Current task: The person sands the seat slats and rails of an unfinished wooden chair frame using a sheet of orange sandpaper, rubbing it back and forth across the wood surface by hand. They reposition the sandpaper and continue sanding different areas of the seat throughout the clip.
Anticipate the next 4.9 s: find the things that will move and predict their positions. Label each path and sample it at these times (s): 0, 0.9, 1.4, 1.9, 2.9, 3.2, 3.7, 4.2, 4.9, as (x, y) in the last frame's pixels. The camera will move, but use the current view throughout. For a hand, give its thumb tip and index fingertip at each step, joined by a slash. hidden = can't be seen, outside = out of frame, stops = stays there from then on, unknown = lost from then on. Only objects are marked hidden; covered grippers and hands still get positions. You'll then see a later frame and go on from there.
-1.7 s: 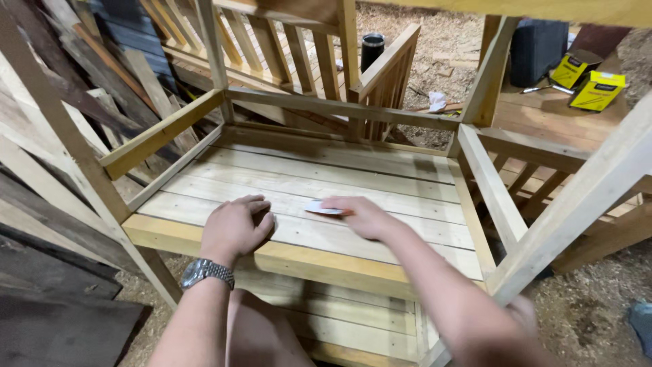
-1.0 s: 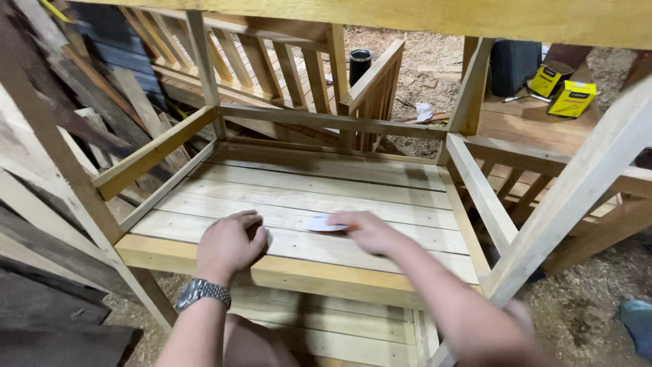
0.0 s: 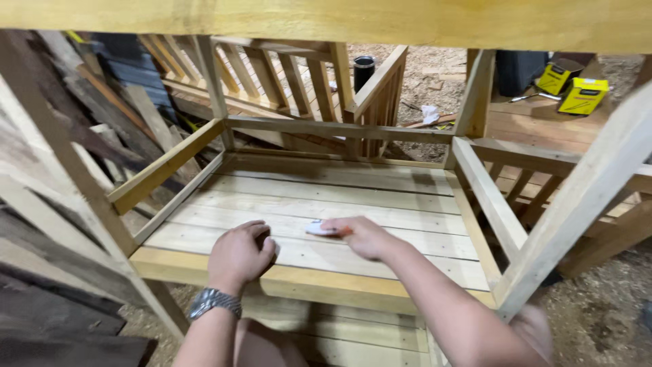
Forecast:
orange sandpaper sheet with white backing: (329, 228) (348, 215) (336, 211) (342, 213) (335, 228) (359, 231) (366, 224) (380, 233) (374, 230)
right hand: (350, 238)/(324, 229) (360, 219)/(357, 212) (355, 223)/(351, 211) (359, 222)/(354, 218) (354, 235)/(350, 238) (365, 236)/(363, 240) (376, 232)/(367, 233) (389, 237)/(379, 238) (386, 240)/(375, 242)

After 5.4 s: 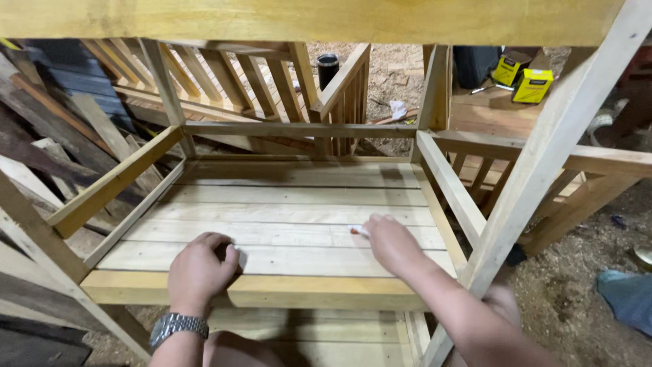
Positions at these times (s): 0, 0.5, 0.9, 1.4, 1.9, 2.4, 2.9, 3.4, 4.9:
orange sandpaper sheet with white backing: (361, 231) (310, 232) (324, 230) (335, 231) (341, 230) (310, 231) (330, 232) (364, 233) (352, 199)
left hand: (232, 248)/(230, 245) (230, 248)/(229, 244) (233, 247)/(230, 244) (235, 247)/(232, 244) (235, 245)/(232, 243) (233, 245)/(231, 243) (230, 245)/(228, 244) (228, 244)/(223, 243) (344, 210)/(339, 204)
right hand: (375, 236)/(366, 238) (324, 238)/(315, 240) (341, 236)/(331, 238) (349, 234)/(335, 235) (355, 237)/(344, 239) (324, 241)/(316, 244) (306, 240)/(300, 241) (383, 247)/(372, 243) (378, 264)/(388, 238)

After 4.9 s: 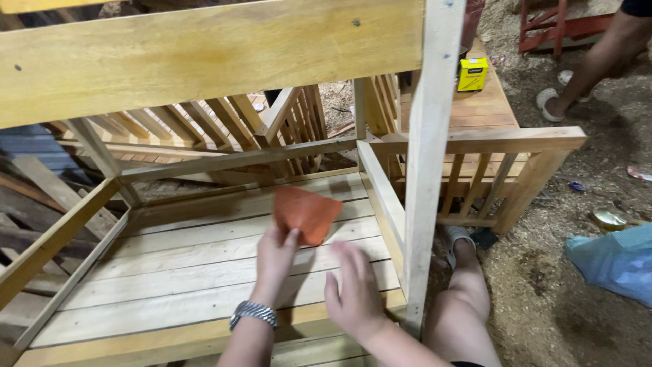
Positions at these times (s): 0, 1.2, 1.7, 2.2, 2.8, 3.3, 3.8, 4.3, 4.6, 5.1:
orange sandpaper sheet with white backing: (305, 214) (327, 223) (346, 221) (296, 225) (316, 225) (325, 226) (317, 216) (334, 213) stops
left hand: (298, 226)/(293, 221) (342, 243)/(340, 239) (360, 243)/(357, 235) (273, 223)/(284, 220) (311, 240)/(321, 237) (242, 267)/(232, 248) (247, 262)/(231, 239) (284, 272)/(278, 240) (264, 241)/(266, 222) (250, 232)/(230, 220)
right hand: (330, 276)/(334, 249) (330, 293)/(322, 279) (332, 287)/(325, 273) (319, 271)/(331, 241) (307, 245)/(318, 218) (315, 249)/(320, 221) (317, 238)/(298, 222) (310, 228)/(311, 208) (308, 226)/(309, 208) (308, 221)/(315, 205)

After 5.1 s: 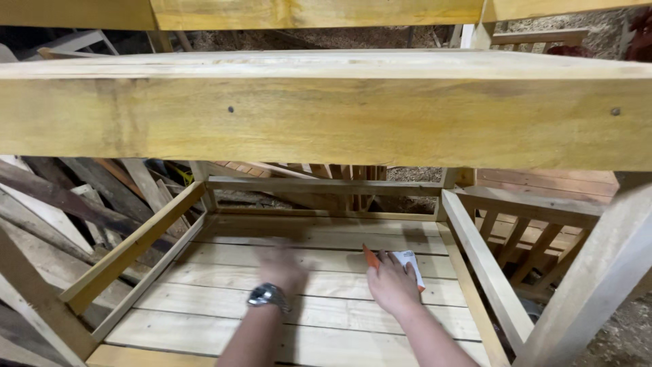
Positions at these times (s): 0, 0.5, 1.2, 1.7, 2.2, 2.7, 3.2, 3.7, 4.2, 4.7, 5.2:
orange sandpaper sheet with white backing: (400, 265) (396, 263) (396, 267) (442, 282) (395, 272) (396, 271) (388, 272) (413, 279) (420, 289) (440, 290) (397, 287)
left hand: (312, 266)/(293, 248) (248, 257)/(239, 240) (277, 290)/(262, 263) (277, 284)/(248, 263) (278, 285)/(248, 263) (279, 288)/(259, 264) (279, 288)/(259, 263) (282, 285)/(262, 261) (282, 279)/(263, 256) (277, 279)/(259, 249) (261, 317)/(252, 288)
right hand: (373, 267)/(380, 250) (365, 268)/(367, 252) (349, 272)/(351, 251) (398, 272)/(394, 255) (361, 276)/(353, 250) (360, 274)/(358, 256) (346, 272)/(346, 247) (374, 278)/(375, 257) (374, 279)/(382, 264) (392, 286)/(397, 263) (351, 286)/(357, 268)

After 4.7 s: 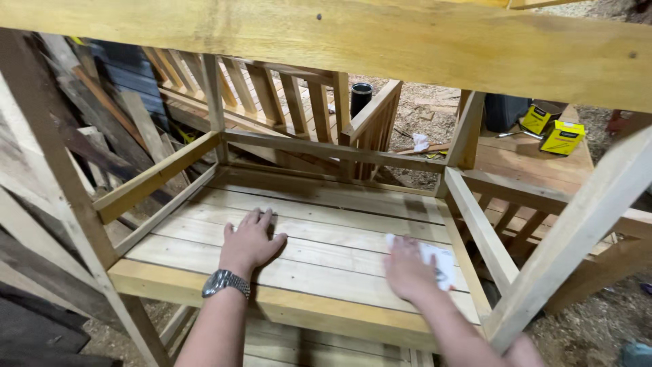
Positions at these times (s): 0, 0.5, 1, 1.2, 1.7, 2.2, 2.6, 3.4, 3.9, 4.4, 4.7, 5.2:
orange sandpaper sheet with white backing: (432, 263) (393, 256) (359, 257) (445, 264) (422, 268) (362, 262) (403, 272) (353, 266) (338, 267) (354, 269) (390, 278) (392, 278)
left hand: (284, 235)/(268, 207) (267, 266)/(259, 241) (269, 259)/(261, 238) (272, 263)/(259, 240) (271, 261)/(258, 245) (269, 263)/(258, 245) (268, 260)/(257, 246) (261, 259)/(257, 249) stops
right hand: (389, 255)/(394, 236) (351, 250)/(357, 237) (323, 262)/(319, 245) (406, 256)/(408, 237) (391, 275)/(389, 258) (330, 274)/(325, 252) (366, 286)/(358, 257) (312, 282)/(309, 255) (302, 293)/(298, 263) (318, 292)/(310, 265) (359, 298)/(344, 270) (367, 302)/(348, 272)

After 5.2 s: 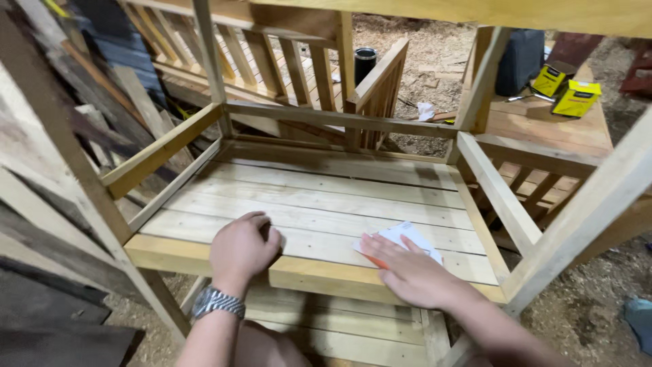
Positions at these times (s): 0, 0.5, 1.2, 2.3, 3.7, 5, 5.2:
orange sandpaper sheet with white backing: (403, 245) (392, 245) (376, 239) (354, 230) (393, 231) (422, 241) (421, 236)
left hand: (274, 228)/(268, 222) (274, 227)/(268, 223) (273, 229)/(267, 223) (272, 228)/(267, 223) (270, 232)/(265, 226) (328, 306)/(341, 240) (329, 301)/(340, 238)
right hand: (380, 269)/(360, 241) (373, 273)/(350, 251) (350, 258)/(333, 244) (315, 249)/(317, 222) (357, 245)/(347, 223) (404, 263)/(401, 229) (387, 252)/(393, 224)

